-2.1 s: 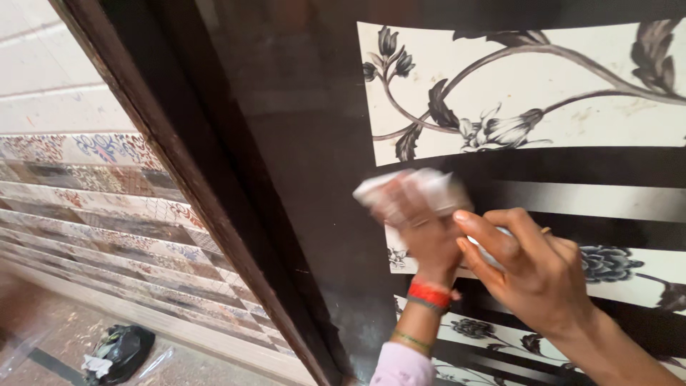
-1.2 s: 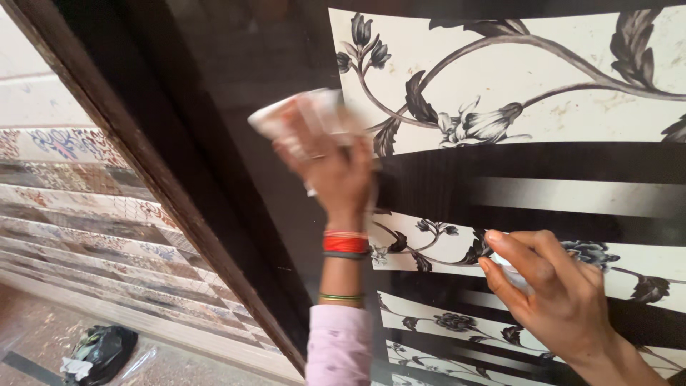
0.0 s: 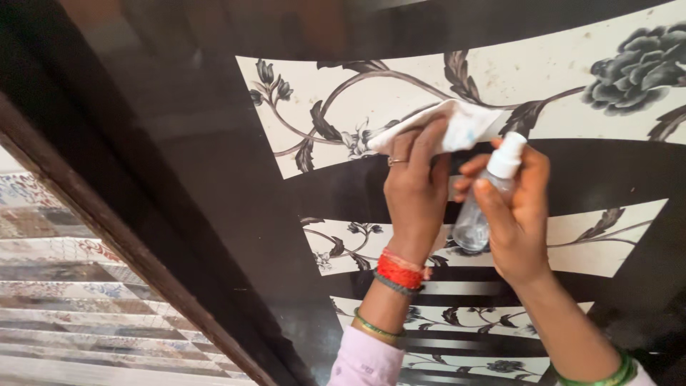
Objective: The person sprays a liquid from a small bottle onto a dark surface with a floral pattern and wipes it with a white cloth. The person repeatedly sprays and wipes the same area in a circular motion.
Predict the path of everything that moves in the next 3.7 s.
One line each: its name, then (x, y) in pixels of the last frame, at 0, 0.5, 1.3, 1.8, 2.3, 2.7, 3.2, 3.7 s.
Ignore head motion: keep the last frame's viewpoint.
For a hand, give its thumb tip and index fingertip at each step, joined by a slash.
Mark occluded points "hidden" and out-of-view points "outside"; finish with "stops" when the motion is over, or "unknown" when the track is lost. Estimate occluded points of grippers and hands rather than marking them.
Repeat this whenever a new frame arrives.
white cloth: (450, 124) (400, 141) (507, 82) (393, 146) (426, 180) (555, 128) (393, 117) (441, 221)
small clear spray bottle: (486, 198) (442, 163) (344, 196) (327, 212) (351, 206) (335, 209) (322, 211) (328, 214)
left hand: (440, 155)/(439, 121) (419, 186)/(403, 144) (351, 189)/(341, 174) (344, 208)/(315, 186) (371, 206)/(335, 158) (357, 204)/(326, 165) (341, 204)/(308, 172) (344, 202)/(323, 166)
right hand: (477, 184)/(496, 148) (426, 164)/(447, 128) (486, 122)/(495, 108) (380, 175)/(373, 151) (394, 212)/(404, 181) (507, 148)/(561, 110) (365, 171)/(367, 136) (398, 253)/(409, 227)

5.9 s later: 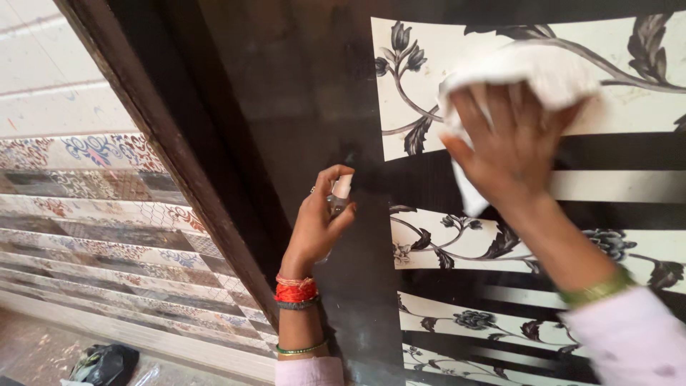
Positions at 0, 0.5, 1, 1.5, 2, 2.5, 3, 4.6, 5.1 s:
white cloth: (517, 84) (432, 243) (322, 227) (494, 85) outside (548, 259) (608, 146) (630, 296) (501, 200)
small clear spray bottle: (337, 207) (302, 210) (286, 210) (383, 188) (490, 202) (559, 224) (585, 227) (619, 259) (571, 234)
left hand: (352, 206)/(344, 169) (320, 207)/(309, 171) (302, 203)/(288, 170) (399, 186)/(383, 146) (514, 192)/(500, 154) (574, 215)/(574, 175) (596, 221)/(599, 184) (627, 256)/(639, 220) (588, 224)/(584, 185)
right hand: (456, 136)/(451, 98) (440, 264)/(422, 244) (336, 245)/(322, 234) (437, 151)/(435, 125) (605, 212)/(625, 189) (513, 285)/(499, 271) (583, 189)/(597, 154) (600, 302)/(606, 281) (525, 241)/(525, 222)

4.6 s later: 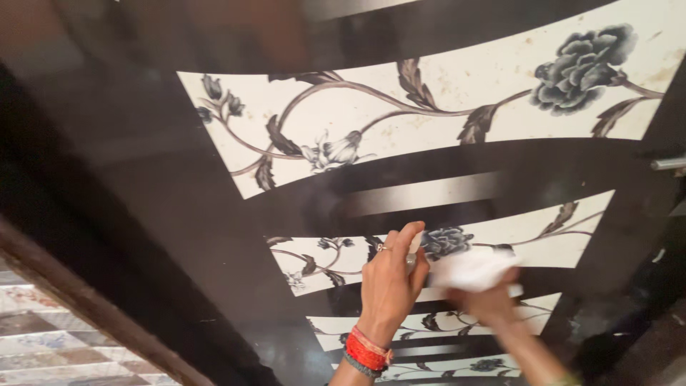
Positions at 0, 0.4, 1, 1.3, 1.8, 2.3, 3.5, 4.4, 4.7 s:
white cloth: (476, 270) (343, 217) (421, 93) (332, 272) (312, 138) (350, 102) (283, 301) (307, 201) (227, 246)
small clear spray bottle: (413, 257) (359, 249) (291, 234) (271, 242) (242, 243) (182, 256) (119, 289) (159, 261) (222, 233)
left hand: (422, 252)/(417, 222) (375, 236)/(356, 205) (307, 221)/(281, 190) (284, 226)/(261, 196) (255, 234)/(231, 201) (200, 250)/(173, 215) (137, 279)/(117, 246) (179, 255)/(157, 223) (245, 227)/(213, 192)
right hand: (457, 282)/(458, 262) (369, 249)/(366, 232) (387, 153)/(402, 120) (348, 295)/(323, 281) (301, 196)/(300, 157) (321, 143)/(322, 108) (298, 316)/(280, 311) (294, 240)/(275, 218) (284, 257)/(278, 243)

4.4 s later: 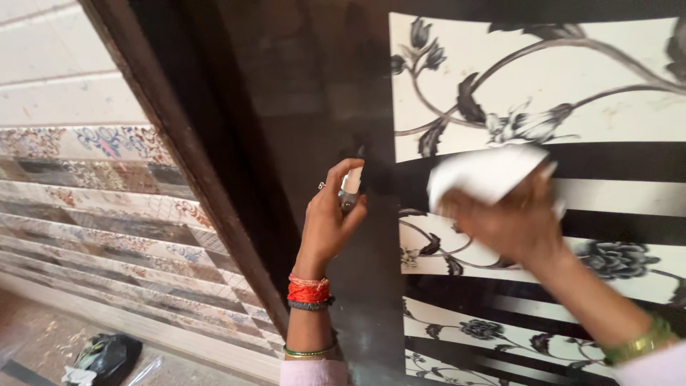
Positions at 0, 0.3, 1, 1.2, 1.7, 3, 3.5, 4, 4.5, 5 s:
white cloth: (488, 177) (376, 204) (453, 201) (523, 162) (586, 265) (580, 185) outside outside (624, 194) (595, 276)
small clear spray bottle: (347, 199) (445, 185) (572, 220) (562, 227) (578, 229) (569, 230) (584, 240) (589, 243) (607, 260) (611, 258)
left hand: (364, 199)/(356, 162) (467, 185)/(455, 139) (584, 213)/(594, 165) (572, 219)/(576, 177) (588, 223)/(594, 181) (587, 227)/(585, 183) (602, 237)/(600, 197) (609, 242)/(607, 201) (625, 258)/(629, 217) (628, 257)/(626, 214)
right hand: (457, 216)/(445, 188) (432, 231)/(426, 215) (490, 231)/(492, 195) (525, 206)/(519, 173) (537, 284)/(539, 268) (539, 227)/(545, 196) outside outside (596, 237)/(593, 213) (534, 306)/(539, 276)

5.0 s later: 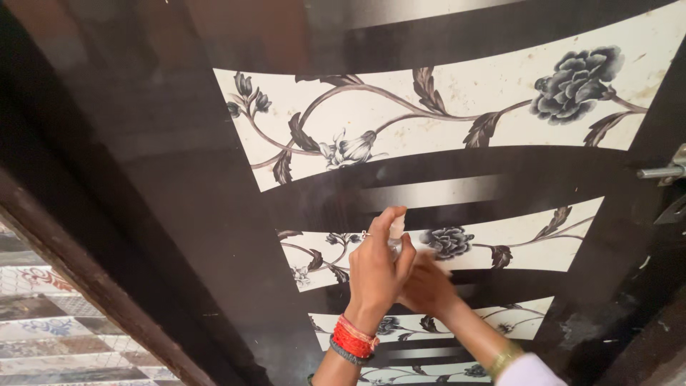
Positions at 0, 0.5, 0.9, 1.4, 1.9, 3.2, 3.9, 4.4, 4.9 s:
white cloth: (424, 255) (525, 224) (503, 177) (398, 218) (408, 262) (395, 262) (346, 285) (339, 166) (383, 122)
small clear spray bottle: (394, 242) (400, 239) (402, 251) (376, 239) (323, 228) (299, 214) (284, 217) (274, 217) (252, 218)
left hand: (406, 239)/(396, 208) (412, 236)/(399, 206) (415, 247)/(403, 219) (386, 237)/(378, 206) (336, 224)/(326, 190) (312, 210)/(295, 177) (298, 207)/(274, 178) (290, 210)/(261, 181) (266, 211)/(243, 180)
right hand: (389, 291)/(388, 266) (484, 234)/(528, 214) (454, 215)/(477, 184) (390, 248)/(389, 226) (394, 282)/(387, 260) (399, 288)/(381, 268) (369, 301)/(356, 295) (324, 206)/(326, 187) (341, 166)/(348, 123)

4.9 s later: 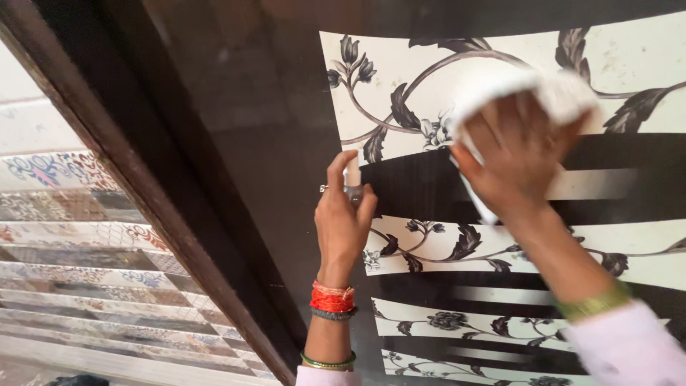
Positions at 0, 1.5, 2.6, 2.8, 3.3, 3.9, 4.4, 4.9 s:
white cloth: (517, 96) (649, 207) outside outside outside (631, 239) (457, 276) (558, 249)
small clear spray bottle: (353, 193) (533, 219) outside outside (685, 267) (561, 285) (542, 279) (532, 279)
left hand: (367, 187)/(348, 151) (548, 206)/(543, 171) outside outside outside (571, 280)/(577, 252) (551, 273)/(552, 246) (543, 272)/(544, 247)
right hand: (450, 146)/(474, 96) (602, 215)/(644, 188) outside outside outside (601, 256)/(607, 240) (493, 293)/(505, 270) (529, 263)/(540, 247)

